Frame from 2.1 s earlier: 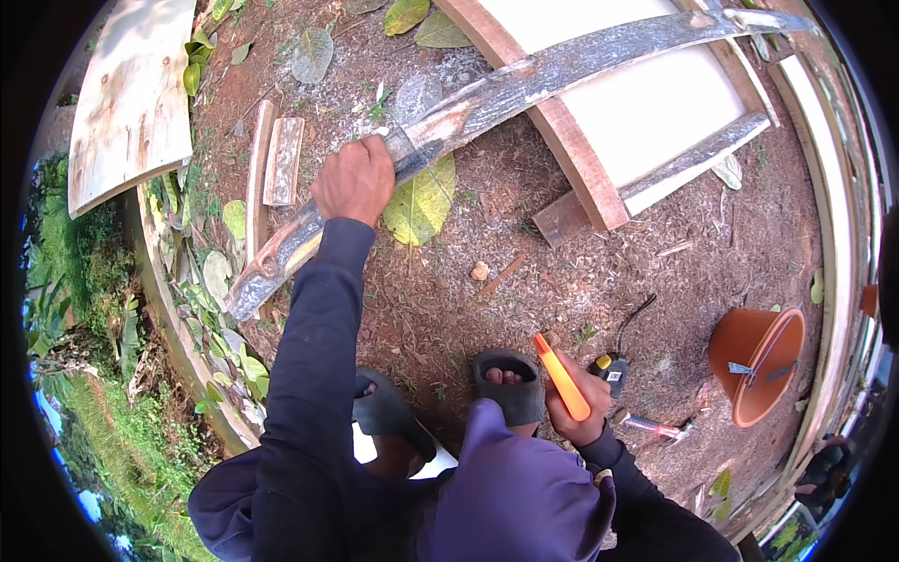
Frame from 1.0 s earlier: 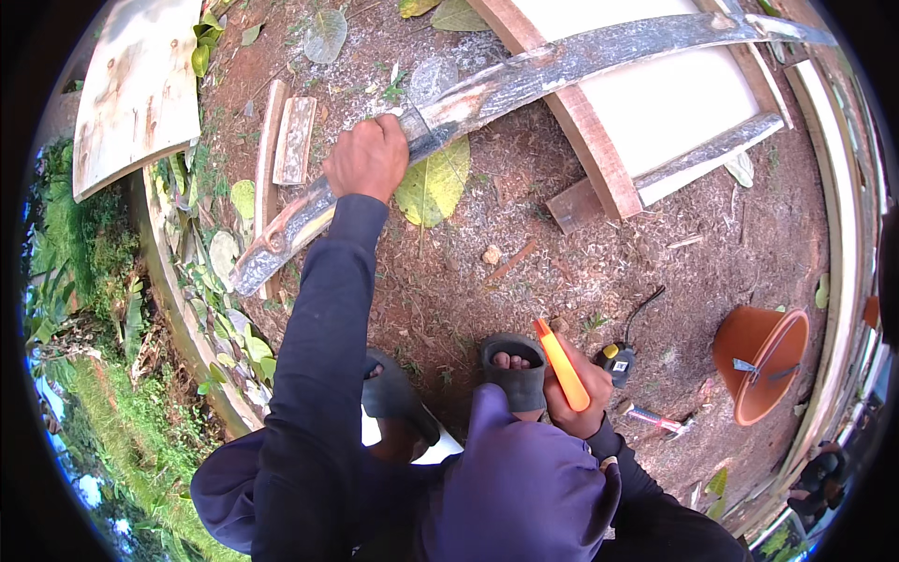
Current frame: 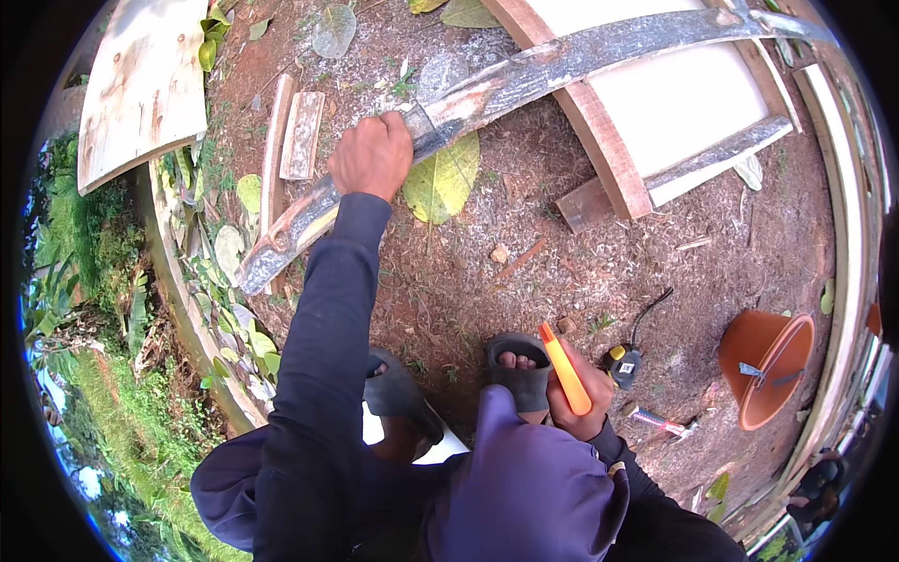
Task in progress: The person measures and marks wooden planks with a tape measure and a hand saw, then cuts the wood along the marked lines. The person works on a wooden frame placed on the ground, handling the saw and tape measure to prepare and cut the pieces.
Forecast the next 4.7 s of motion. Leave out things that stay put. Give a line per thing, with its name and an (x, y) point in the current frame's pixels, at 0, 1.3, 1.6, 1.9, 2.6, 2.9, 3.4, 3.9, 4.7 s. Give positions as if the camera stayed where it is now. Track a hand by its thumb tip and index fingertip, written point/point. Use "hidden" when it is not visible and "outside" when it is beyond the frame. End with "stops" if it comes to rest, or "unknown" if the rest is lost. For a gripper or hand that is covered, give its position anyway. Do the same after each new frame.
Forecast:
hand saw with orange handle: (518, 281) (453, 164) (495, 227) (510, 258) (493, 218) (504, 238) (523, 241) (516, 245) (446, 129)
left hand: (390, 126)/(385, 155) (389, 118)/(383, 139) (388, 118)/(384, 146) (387, 116)/(384, 143) (389, 116)/(389, 145) (388, 118)/(388, 148) (399, 111)/(401, 142) (392, 116)/(392, 150) (391, 105)/(386, 135)
right hand: (550, 380)/(556, 339) (478, 235)/(482, 179) (531, 309)/(532, 268) (542, 336)/(546, 294) (534, 312)/(531, 262) (547, 335)/(548, 291) (562, 336)/(559, 294) (559, 343)/(559, 302) (476, 200)/(475, 147)

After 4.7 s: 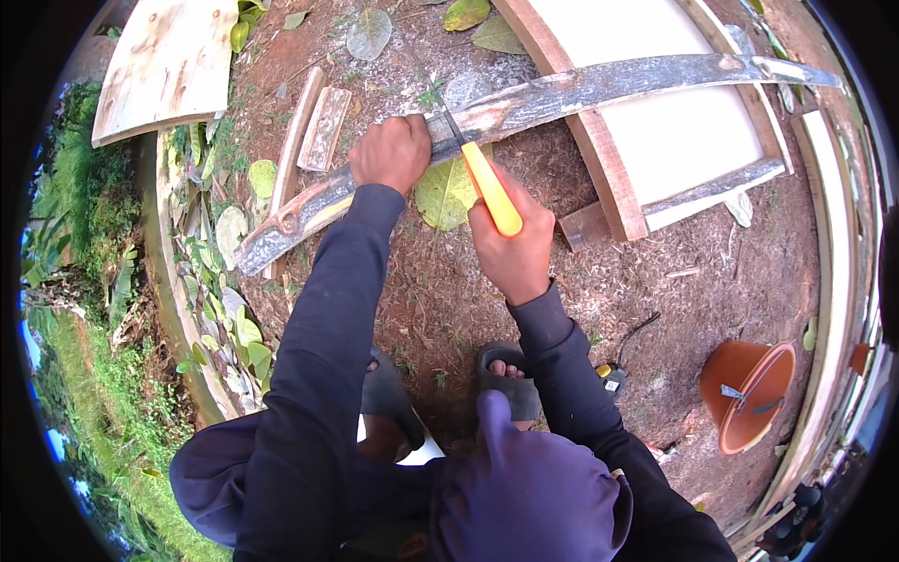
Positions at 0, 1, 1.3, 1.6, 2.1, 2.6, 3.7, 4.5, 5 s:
hand saw with orange handle: (462, 140) (455, 126) (518, 281) (482, 210) (484, 217) (484, 219) (515, 289) (461, 175) (449, 162)
left hand: (411, 113)/(402, 141) (416, 125)/(409, 152) (409, 133)/(402, 162) (408, 123)/(399, 150) (405, 122)/(398, 149) (402, 114)/(393, 139) (410, 127)/(406, 154) (403, 126)/(397, 150) (400, 122)/(393, 143)
right hand: (482, 209)/(487, 160) (477, 190)/(483, 144) (546, 369)/(549, 329) (502, 284)/(510, 240) (504, 285)/(510, 242) (503, 295)/(511, 251) (535, 365)/(545, 329) (478, 236)/(484, 195) (466, 224)/(472, 179)

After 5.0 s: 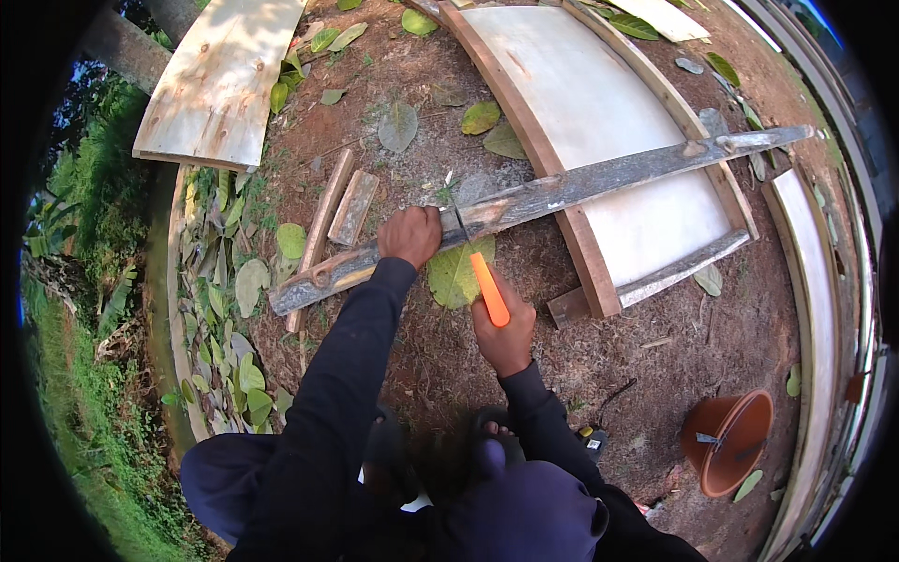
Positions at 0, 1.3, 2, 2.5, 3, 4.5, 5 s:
hand saw with orange handle: (472, 250) (565, 317) (592, 340) (634, 339) (691, 353) (686, 362) (692, 361)
long gray bark-covered plank: (569, 188) (617, 157) (703, 174) (703, 174) (703, 174) (703, 174) (662, 179)
short knotted bark-covered offcut: hidden (356, 234) (402, 230) (318, 232) (490, 335) (720, 376) (720, 376)
left hand: (431, 210)/(422, 227) (416, 169)/(403, 187) (415, 169)/(402, 181) (422, 221)/(396, 224) (511, 269)/(498, 277) (478, 302)/(475, 287) (504, 268)/(488, 238)
right hand: (481, 302)/(489, 266) (559, 425)/(579, 399) (566, 420)/(594, 394) (577, 415)/(610, 389) (596, 407)/(642, 385) (612, 387)/(651, 377) (612, 365)/(643, 352)

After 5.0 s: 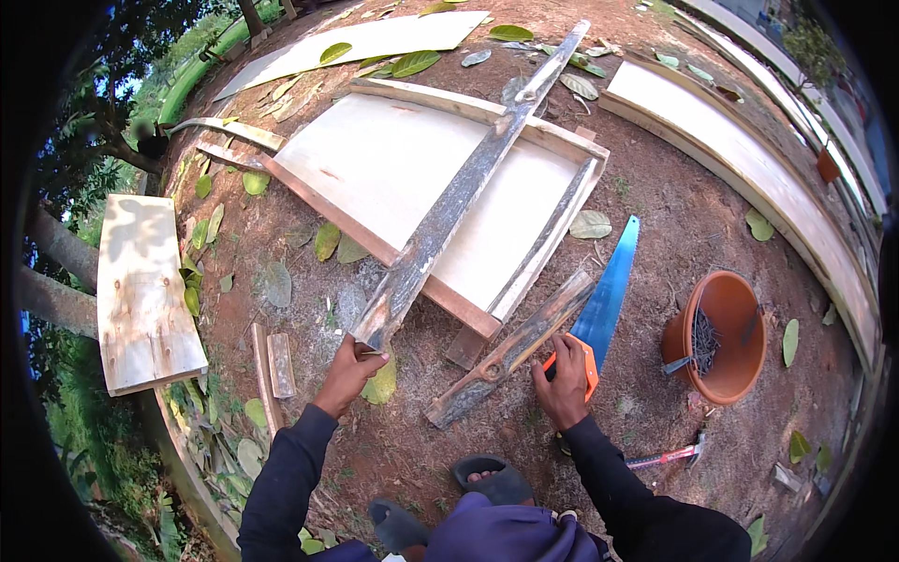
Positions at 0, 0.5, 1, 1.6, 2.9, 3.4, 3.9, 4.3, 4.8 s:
long gray bark-covered plank: (461, 194) (458, 190) (537, 203) (485, 223) (466, 200) (466, 200) (457, 199) (496, 193) (529, 231)
reddish-brown wooden beam: (468, 346) (468, 346) (468, 346) (468, 346) (476, 328) (401, 378) (390, 380) stops
left hand: (384, 356)/(368, 339) (375, 334)/(386, 336) (476, 415)/(478, 398) (379, 380)/(402, 379) (483, 353)/(452, 334) (332, 457)/(312, 430) (340, 324)/(380, 318) (355, 339)/(405, 335) (377, 316)/(402, 322)
right hand: (537, 366)/(556, 336) (510, 382)/(525, 352) (557, 339)/(549, 328) (517, 319)/(522, 313) (496, 264)/(481, 273) (500, 264)/(488, 275) (501, 277)/(476, 292) (531, 280)/(470, 284) (530, 291)/(463, 286)

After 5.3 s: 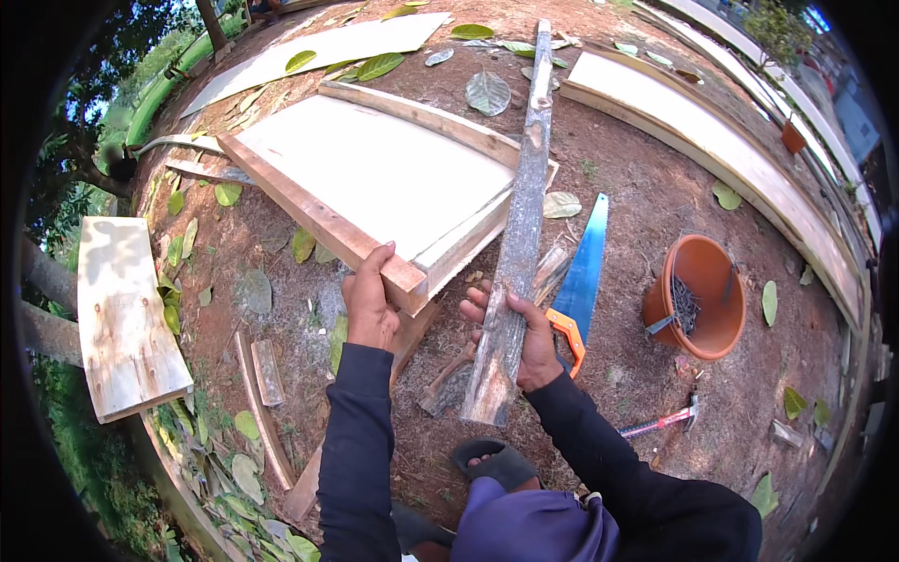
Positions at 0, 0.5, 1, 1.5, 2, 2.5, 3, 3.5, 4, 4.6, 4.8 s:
long gray bark-covered plank: (527, 204) (599, 218) (439, 243) (372, 318) stops
wooden frame with white plywood panel: (386, 169) (380, 171) (383, 126) (390, 153) (380, 193) (394, 192) stops
reddish-brown wooden beam: (400, 348) (400, 348) (400, 348) (383, 368) (306, 485) (353, 416) (374, 413) (438, 418) (351, 323) (376, 330) (386, 374)
black and yellow tape measure: hidden (567, 411) (567, 411) (567, 411) (567, 411) (567, 411) (567, 411) (567, 411) (567, 411) (566, 411) (549, 426)
left hand: (380, 245)/(377, 246) (315, 214)/(326, 212) (317, 156)/(328, 162) (354, 193)/(363, 191) (399, 278)/(402, 285) (400, 391)/(370, 371) (410, 406)/(382, 382) (445, 448)/(422, 415) (367, 349)/(335, 314) (402, 389)/(392, 350) (484, 442)/(474, 393)
right hand: (513, 295)/(479, 285) (621, 312)/(589, 314) (408, 301)/(393, 308) (316, 397)/(321, 407) (369, 480)/(365, 469) (463, 362)/(461, 369) (488, 375)/(485, 380) (539, 351)/(519, 355) (545, 357)/(547, 348) (561, 433)/(581, 395) (545, 449)/(561, 411)

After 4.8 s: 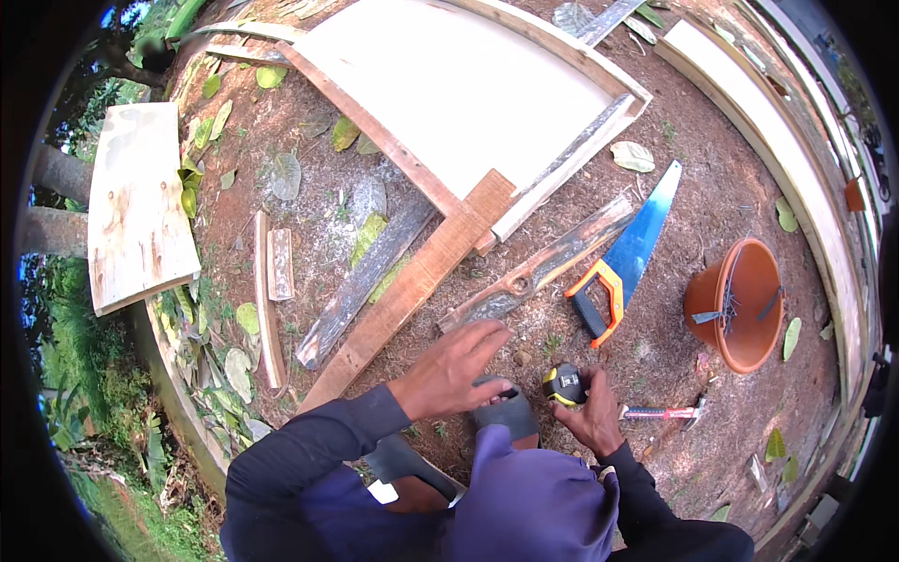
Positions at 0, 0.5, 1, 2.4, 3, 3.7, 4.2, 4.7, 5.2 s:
black and yellow tape measure: (566, 384) (505, 380) (447, 351) (263, 348) (232, 171) (263, 108) (266, 106) (261, 112) (254, 147)
left hand: (501, 388)/(504, 332) (522, 403)/(511, 358) (455, 363)/(438, 337) (268, 337)/(265, 341) (238, 162)/(230, 171) (271, 101)/(259, 107) (271, 101)/(259, 105) (265, 109)/(255, 114) (261, 137)/(260, 146)
right hand: (554, 406)/(579, 371) (524, 384)/(521, 364) (524, 346)/(536, 339) (511, 104)/(516, 104) (474, 150)/(492, 97) (478, 153)/(497, 99) stops

